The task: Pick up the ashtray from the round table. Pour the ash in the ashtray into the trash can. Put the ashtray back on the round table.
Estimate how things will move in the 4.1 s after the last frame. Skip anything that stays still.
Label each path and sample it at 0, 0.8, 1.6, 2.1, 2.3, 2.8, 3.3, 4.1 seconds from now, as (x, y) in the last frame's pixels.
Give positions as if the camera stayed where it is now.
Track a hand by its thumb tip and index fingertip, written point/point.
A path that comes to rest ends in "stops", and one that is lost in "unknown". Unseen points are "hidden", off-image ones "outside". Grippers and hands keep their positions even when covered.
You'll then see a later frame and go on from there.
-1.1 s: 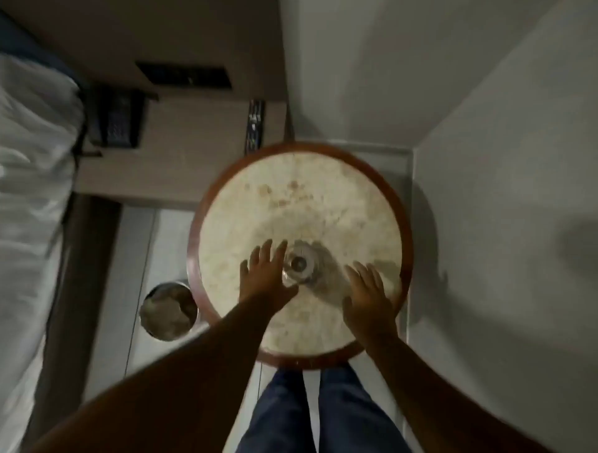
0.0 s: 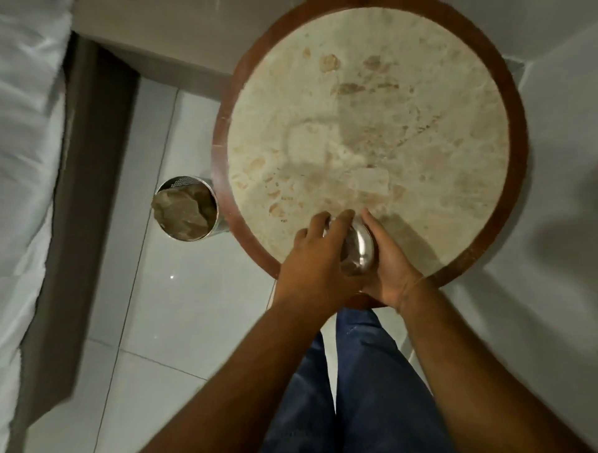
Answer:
steel ashtray lid with center hole: (348, 245) (205, 324) (205, 312) (206, 322) (194, 315) (148, 257) (291, 220) (368, 160)
steel ashtray bowl: (354, 248) (179, 222) (95, 213) (104, 217) (128, 210) (193, 226) (298, 220) (370, 163)
left hand: (367, 271)/(350, 203) (224, 318)/(190, 305) (213, 307)/(187, 304) (215, 314)/(191, 312) (206, 308)/(177, 305) (174, 258)/(120, 228) (325, 246)/(284, 175) (378, 190)/(370, 129)
right hand: (357, 209)/(326, 225) (148, 198)/(163, 198) (71, 234)/(70, 197) (88, 237)/(71, 198) (107, 231)/(115, 193) (178, 198)/(169, 219) (308, 179)/(286, 196) (460, 228)/(438, 223)

